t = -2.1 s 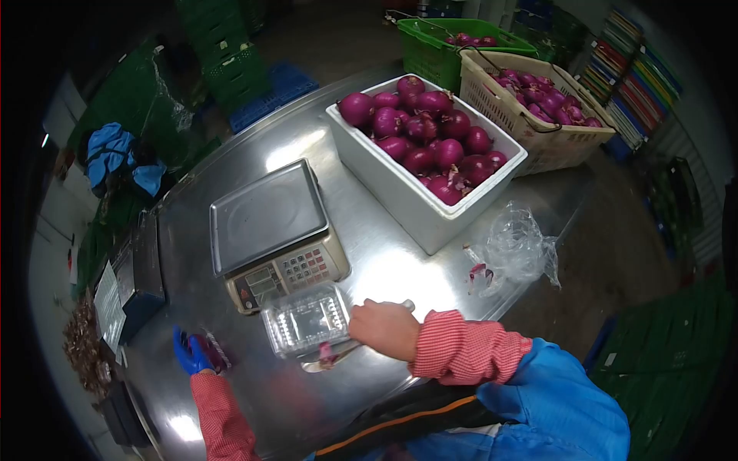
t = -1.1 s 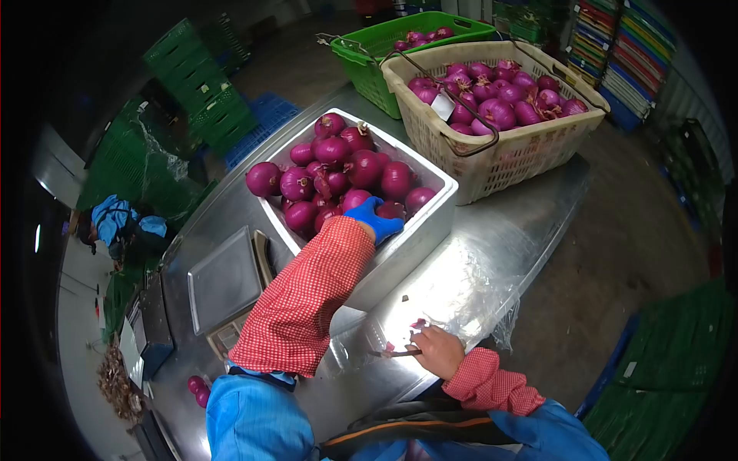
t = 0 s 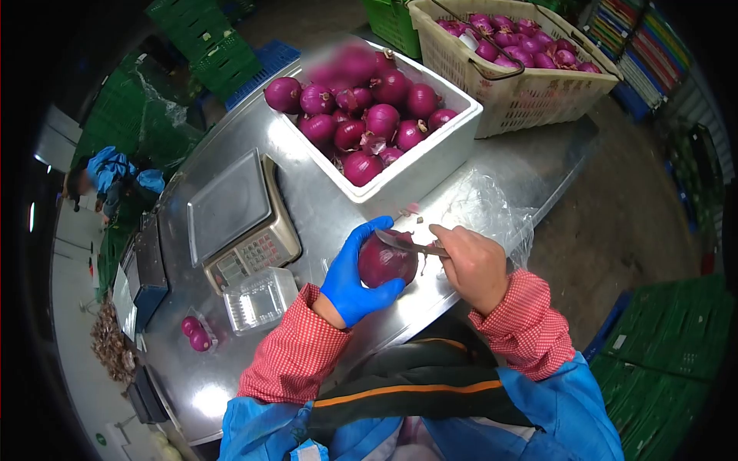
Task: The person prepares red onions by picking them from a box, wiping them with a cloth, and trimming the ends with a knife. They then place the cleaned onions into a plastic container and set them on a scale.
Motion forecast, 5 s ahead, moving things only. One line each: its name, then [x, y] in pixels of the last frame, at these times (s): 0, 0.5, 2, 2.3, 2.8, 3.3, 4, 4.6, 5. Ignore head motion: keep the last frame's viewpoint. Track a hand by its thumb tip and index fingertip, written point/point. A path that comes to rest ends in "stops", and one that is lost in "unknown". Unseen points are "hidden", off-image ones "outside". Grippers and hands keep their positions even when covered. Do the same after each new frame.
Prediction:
curved knife: [417, 247] [447, 243] [453, 234] [457, 249] [483, 348] [431, 330] hidden hidden hidden
beige cloth: hidden hidden hidden hidden hidden [388, 311] [414, 320] [450, 331] [448, 329]
dark red onion: [387, 260] [410, 254] [419, 254] [424, 263] [433, 376] [400, 382] [383, 384] [393, 380] [403, 374]
left hand: [404, 288]/[384, 224] [426, 278]/[408, 214] [424, 274]/[418, 231] [427, 269]/[422, 242] [428, 373]/[436, 360] [401, 384]/[397, 372] [387, 391]/[383, 372] [451, 380]/[449, 337] [425, 347]/[448, 330]
right hand: [444, 252]/[437, 231] [427, 274]/[434, 264] [463, 238]/[459, 218] [441, 258]/[443, 246] [472, 350]/[471, 353] [427, 337]/[431, 338] [371, 322]/[371, 317] [434, 376]/[454, 354] [441, 376]/[453, 361]

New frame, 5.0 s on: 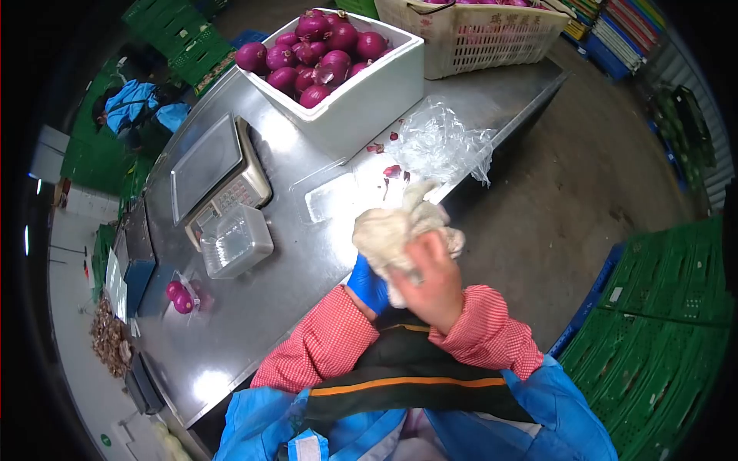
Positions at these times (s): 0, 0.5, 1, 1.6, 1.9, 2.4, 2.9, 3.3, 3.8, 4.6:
curved knife: hidden [420, 204] [324, 176] [361, 164] [378, 159] [403, 152] [415, 139] [401, 85] [483, 85] [485, 78]
beige cloth: [404, 233] [391, 230] [354, 178] [401, 166] [395, 168] [403, 179] stops
dark red onion: [364, 290] [367, 247] [304, 239] [279, 250] [285, 244] [295, 234] stops
red onion: hidden hidden hidden hidden [340, 114] [340, 114] [326, 99] [441, 92] [488, 93] [469, 77]
left hand: [371, 237]/[398, 225] [344, 232]/[378, 228] [336, 261]/[311, 212] [303, 265]/[283, 232] [287, 196]/[279, 173] [330, 100]/[325, 82] [320, 72]/[316, 70] [356, 71]/[346, 48] [422, 123]/[422, 118] [429, 130]/[418, 101]
right hand: [394, 272]/[402, 250] [400, 218]/[387, 214] [319, 202]/[323, 179] [375, 165]/[377, 141] [374, 161]/[381, 148] [404, 158]/[407, 155] [406, 149]/[407, 149] [388, 96]/[389, 93] [479, 100]/[490, 96] [470, 87]/[468, 89]

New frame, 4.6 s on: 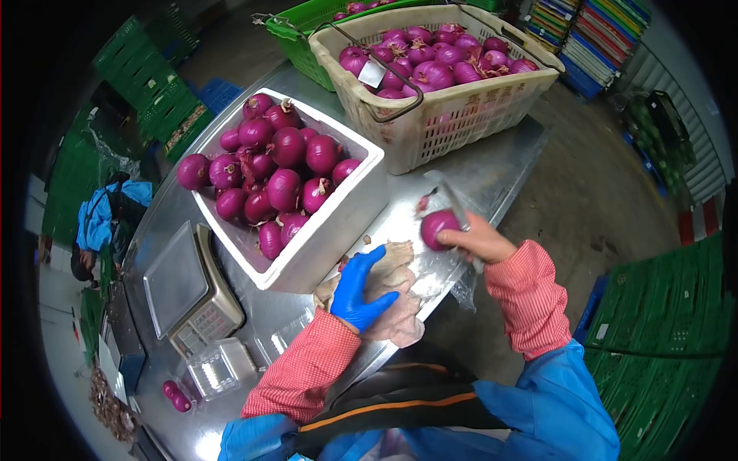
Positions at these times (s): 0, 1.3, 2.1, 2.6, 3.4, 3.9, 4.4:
curved knife: [460, 214] [374, 299] [341, 329] [355, 316] hidden hidden [384, 281]
beige cloth: [390, 293] [390, 293] [390, 293] [390, 293] [390, 293] [352, 304] [372, 301]
red onion: [439, 229] [326, 330] [326, 343] [338, 344] [303, 342] [308, 343] [313, 344]
left hand: [394, 293]/[380, 253] [348, 329]/[323, 288] [342, 344]/[336, 305] [365, 350]/[351, 303] [299, 344]/[306, 312] [334, 348]/[327, 312] [333, 352]/[311, 309]
right hand: [440, 238]/[438, 223] [371, 315]/[362, 287] [366, 323]/[356, 306] [392, 306]/[377, 289] [397, 308]/[391, 281] [328, 346]/[330, 320] [367, 301]/[369, 299]

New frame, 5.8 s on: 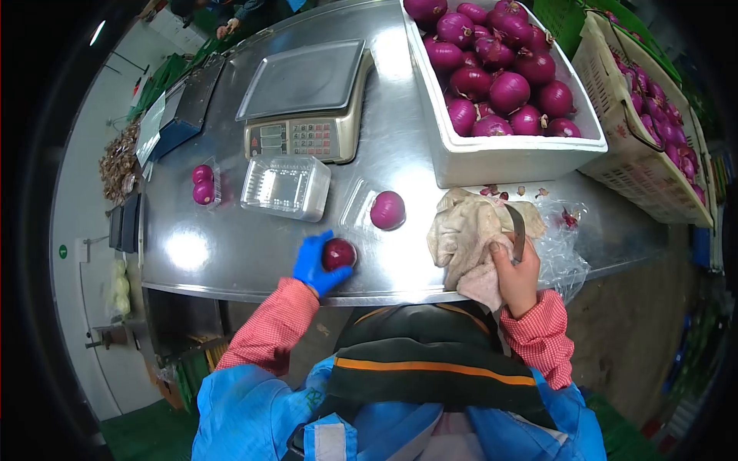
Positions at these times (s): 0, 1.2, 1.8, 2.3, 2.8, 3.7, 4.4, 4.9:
curved knife: [519, 236] [428, 263] [452, 243] [466, 230] [406, 213] [267, 227] [443, 243] [577, 214]
dark red onion: [338, 255] hidden [390, 226] [388, 244] [243, 229] [223, 162] stops
red onion: [387, 210] [387, 210] [387, 210] [343, 264] [218, 247] [214, 183] stops
bright purple onion: hidden hidden hidden hidden hidden [448, 101] [510, 95] [531, 121]
clear plastic tray: [371, 207] [371, 207] [376, 215] [375, 257] [237, 237] [222, 174] stops
clear plastic tray: hidden hidden hidden hidden [274, 185] [264, 184] [413, 199] [413, 199]
left hand: [345, 266]/[325, 227] [453, 271]/[449, 234] [372, 183]/[375, 167] [333, 251]/[334, 242] [211, 242]/[211, 242] [199, 191]/[191, 192] [499, 110]/[531, 79] [545, 138]/[550, 95]
right hand: [493, 245]/[501, 238] [442, 255]/[452, 244] [473, 248]/[484, 233] [461, 240]/[468, 232] [413, 222]/[416, 199] [298, 215]/[298, 214] [454, 241]/[467, 230] [575, 216]/[578, 205]

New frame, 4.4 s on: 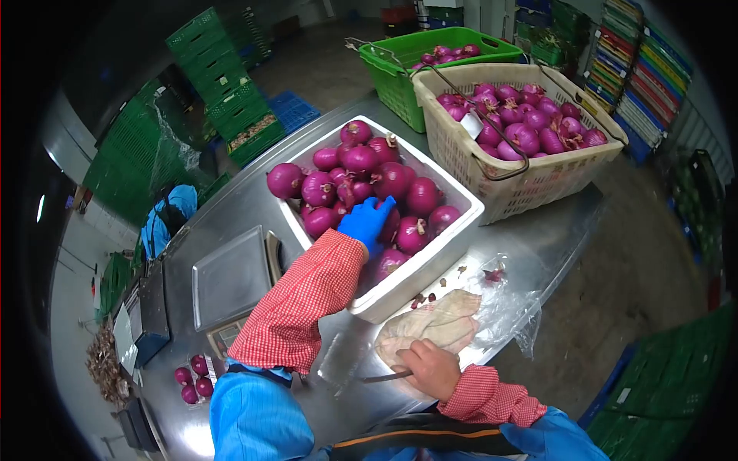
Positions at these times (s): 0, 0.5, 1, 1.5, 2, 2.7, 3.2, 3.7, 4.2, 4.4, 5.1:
curved knife: [390, 376] [473, 297] [437, 329] [478, 344] [450, 353] [470, 319] [456, 324] [460, 316] [418, 373] [422, 367] [442, 335]
beige cloth: [430, 328] [430, 328] [430, 328] [430, 328] [430, 328] [430, 328] [430, 328] [430, 328] [427, 339] [423, 348] [428, 341]
bright purple onion: [384, 221] [397, 256] [424, 341] [439, 329] [430, 344] [417, 349] [434, 354] [437, 343] [357, 366] [381, 369] [408, 369]
left hand: [380, 244]/[390, 199] [403, 277]/[398, 225] [440, 367]/[422, 311] [430, 345]/[431, 312] [444, 367]/[431, 316] [430, 372]/[419, 320] [437, 380]/[439, 326] [450, 363]/[433, 317] [365, 376]/[353, 349] [401, 379]/[379, 351] [431, 373]/[409, 328]
right hand: [397, 370]/[403, 357] [471, 301]/[470, 290] [462, 321]/[455, 305] [458, 351]/[462, 308] [472, 345]/[467, 332] [486, 322]/[479, 307] [477, 319]/[471, 306] [478, 322]/[475, 305] [426, 378]/[428, 358] [426, 378]/[426, 357] [425, 365]/[437, 322]

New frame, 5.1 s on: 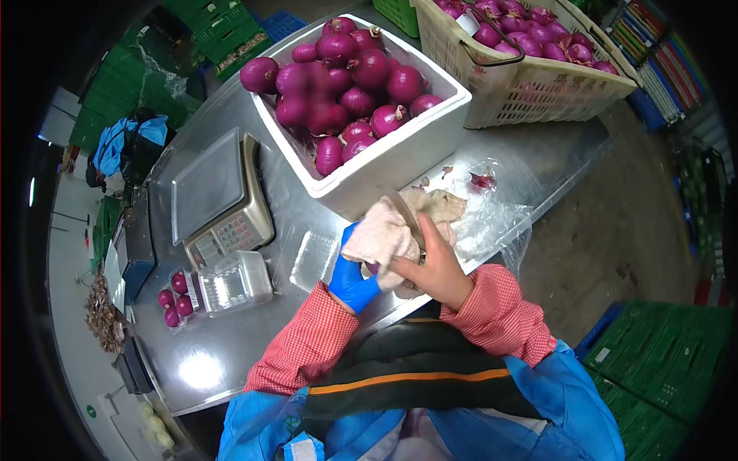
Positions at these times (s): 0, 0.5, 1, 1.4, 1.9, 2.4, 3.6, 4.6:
curved knife: [413, 227] [412, 237] [412, 245] [398, 240] [445, 232] [405, 197] [399, 241] [428, 203]
bright purple onion: [371, 265] [371, 261] [299, 267] stops
large red onion: [370, 69] [370, 69] [370, 69] [370, 69] [382, 62] [374, 181] [379, 227] [368, 255]
left hand: [399, 274]/[376, 218] [368, 250]/[372, 222] [312, 279]/[290, 250] [336, 109]/[341, 62] [379, 84]/[380, 35] [394, 219]/[366, 137] [395, 253]/[372, 198] [388, 283]/[358, 222]
right hand: [389, 260]/[408, 213] [401, 241]/[400, 219] [409, 262]/[418, 232] [410, 248]/[415, 219] [451, 239]/[457, 222] [442, 205]/[435, 185] [434, 235]/[427, 211] [415, 231]/[415, 206]

